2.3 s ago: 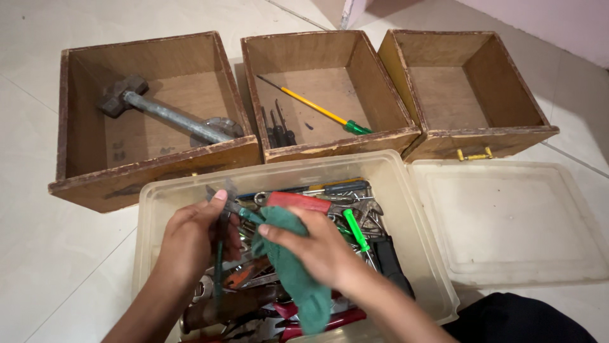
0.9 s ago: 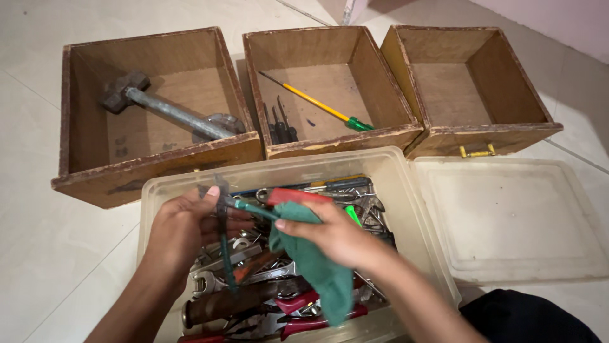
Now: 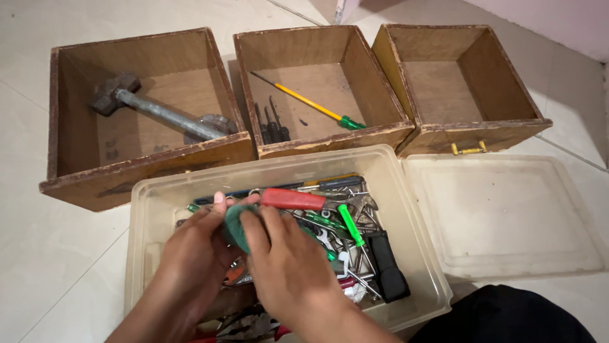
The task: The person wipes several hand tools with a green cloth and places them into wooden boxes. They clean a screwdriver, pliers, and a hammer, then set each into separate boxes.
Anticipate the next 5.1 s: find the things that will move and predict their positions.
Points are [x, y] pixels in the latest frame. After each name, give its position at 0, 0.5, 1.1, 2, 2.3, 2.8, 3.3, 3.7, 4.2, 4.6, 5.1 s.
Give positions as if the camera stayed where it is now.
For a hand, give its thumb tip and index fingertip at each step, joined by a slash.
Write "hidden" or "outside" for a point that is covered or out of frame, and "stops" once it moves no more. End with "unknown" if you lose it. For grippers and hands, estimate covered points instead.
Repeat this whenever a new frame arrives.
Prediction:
green cloth: [238, 225] [296, 250] [295, 250] [303, 243] [261, 214] [287, 243] [289, 247] [263, 218] [300, 248] [281, 212] [323, 201]
teal-handled pliers: [226, 238] [249, 222] [248, 219] [238, 216] [225, 210] [221, 216] [218, 213] [210, 211] [211, 215] [208, 208] [197, 202]
left hand: [219, 192]/[250, 197] [246, 199]/[251, 205] [236, 202]/[237, 205] [222, 192]/[221, 190] [207, 187]/[208, 189] [202, 184]/[203, 184] [200, 183]/[203, 182] [186, 186]/[191, 182] [190, 187]/[191, 182] [180, 188]/[184, 182] [164, 179]/[169, 175]
right hand: [248, 255]/[247, 213] [268, 213]/[258, 207] [256, 213]/[251, 209] [268, 222]/[265, 218] [273, 228]/[260, 192] [255, 242]/[257, 218] [257, 230]/[255, 212] [280, 234]/[271, 202] [267, 232]/[263, 226] [265, 221]/[283, 200] [300, 196]/[313, 182]

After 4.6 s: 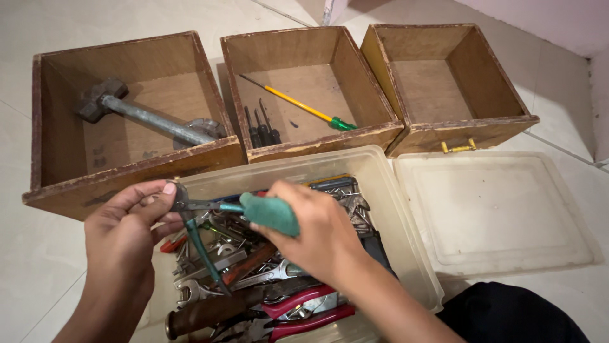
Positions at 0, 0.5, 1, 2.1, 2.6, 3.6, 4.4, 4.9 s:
green cloth: [271, 214] [313, 202] [306, 229] [336, 255] stops
teal-handled pliers: [195, 213] [183, 207] [191, 202] [454, 44] [421, 95] [405, 112] [409, 129] [409, 129]
left hand: [166, 193]/[170, 187] [148, 185]/[154, 181] [159, 185]/[161, 176] [436, 109]/[428, 81] [428, 120]/[404, 110] [414, 121]/[399, 107] [389, 136]/[375, 98] [286, 209]/[282, 169]
right hand: [252, 225]/[270, 204] [287, 198]/[301, 184] [265, 222]/[267, 189] [466, 67]/[460, 65] [425, 106]/[425, 99] [404, 116]/[396, 111] [412, 85]/[427, 77] [311, 182]/[312, 161]

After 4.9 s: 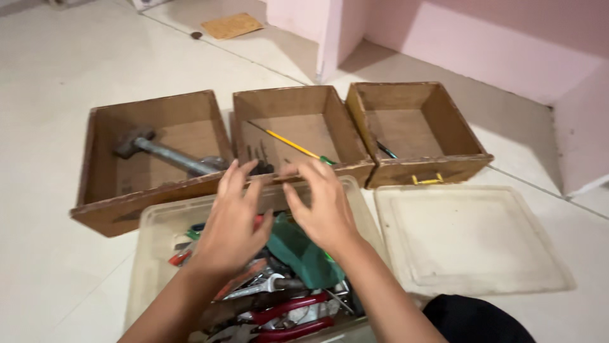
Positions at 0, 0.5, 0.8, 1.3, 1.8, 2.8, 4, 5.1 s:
green cloth: [303, 252] [277, 244] [281, 239] [293, 243] [290, 244] [278, 244] [274, 222] [279, 220]
red-handled adjustable wrench: [260, 221] [260, 221] [260, 221] [260, 221] [261, 233] [252, 238] [248, 255] [241, 269]
left hand: [268, 214]/[264, 180] [231, 275]/[230, 249] [222, 267]/[221, 234] [226, 264]/[224, 244] [232, 265]/[228, 234] [240, 266]/[230, 223] [246, 265]/[257, 261] [243, 259]/[257, 237]
right hand: [287, 190]/[288, 172] [265, 264]/[255, 218] [286, 249]/[266, 225] [280, 245]/[277, 214] [284, 252]/[280, 227] [272, 245]/[264, 231] [254, 222]/[255, 204] [261, 216]/[259, 200]

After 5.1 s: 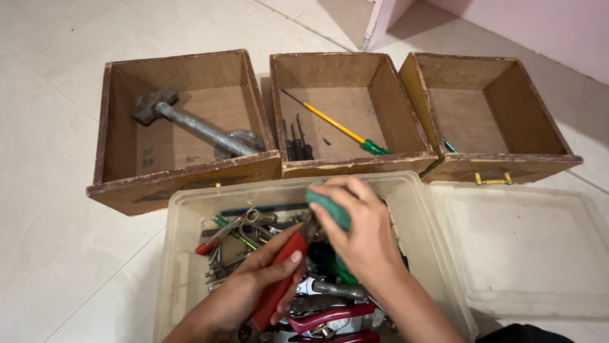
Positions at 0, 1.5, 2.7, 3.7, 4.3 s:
green cloth: [331, 212] [335, 228] [339, 231] [334, 238] [341, 223]
left hand: [295, 254]/[305, 228] [278, 235]/[301, 225] [270, 227]/[297, 226] stops
right hand: [319, 208]/[317, 189] [311, 223]/[313, 207] [320, 239]/[323, 221] [312, 242]/[312, 226] [321, 211]/[322, 196]

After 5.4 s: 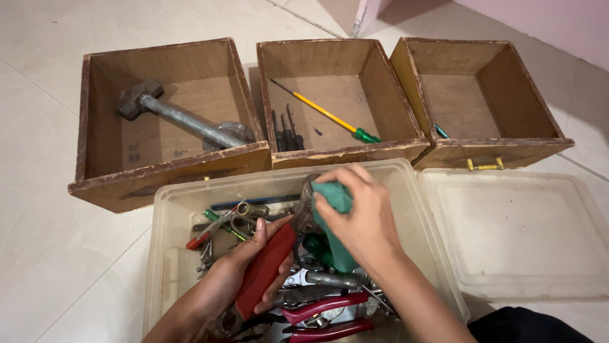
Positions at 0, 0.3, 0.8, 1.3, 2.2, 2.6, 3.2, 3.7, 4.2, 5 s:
green cloth: [333, 214] [322, 255] [346, 232] [356, 202] [336, 214] [342, 215] [342, 213] [346, 217] [336, 263] [340, 249]
right hand: [319, 197]/[322, 180] [294, 245]/[293, 229] [326, 212]/[331, 194] [342, 182]/[348, 167] [322, 194]/[324, 176] [330, 193]/[330, 175] [327, 192]/[324, 174] [330, 197]/[328, 178] [311, 242]/[307, 222] [317, 226]/[315, 208]

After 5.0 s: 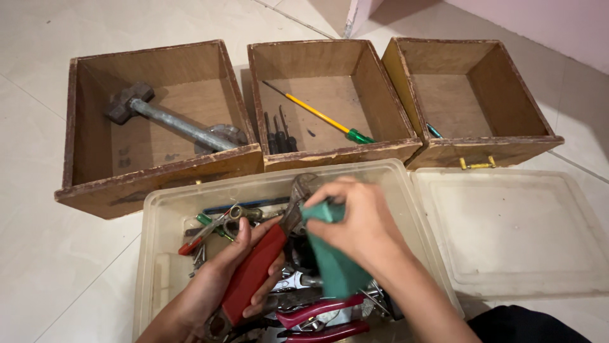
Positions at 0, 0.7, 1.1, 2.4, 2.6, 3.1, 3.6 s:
green cloth: [333, 250] [338, 226] [343, 243] [342, 214] [329, 218] [269, 232] [239, 243]
red-handled adjustable wrench: [267, 252] [268, 251] [268, 253] [270, 254] [270, 256] [257, 268] [242, 281]
left hand: [241, 218]/[281, 221] [241, 218]/[284, 221] [241, 220]/[282, 220] [246, 221]/[287, 223] [250, 223]/[291, 226] [226, 220]/[272, 239] [173, 207]/[284, 236]
right hand: [310, 227]/[308, 209] [326, 204]/[323, 188] [326, 202]/[327, 190] [324, 188]/[326, 173] [317, 192]/[318, 181] [257, 227]/[264, 200] [239, 259]/[240, 218]

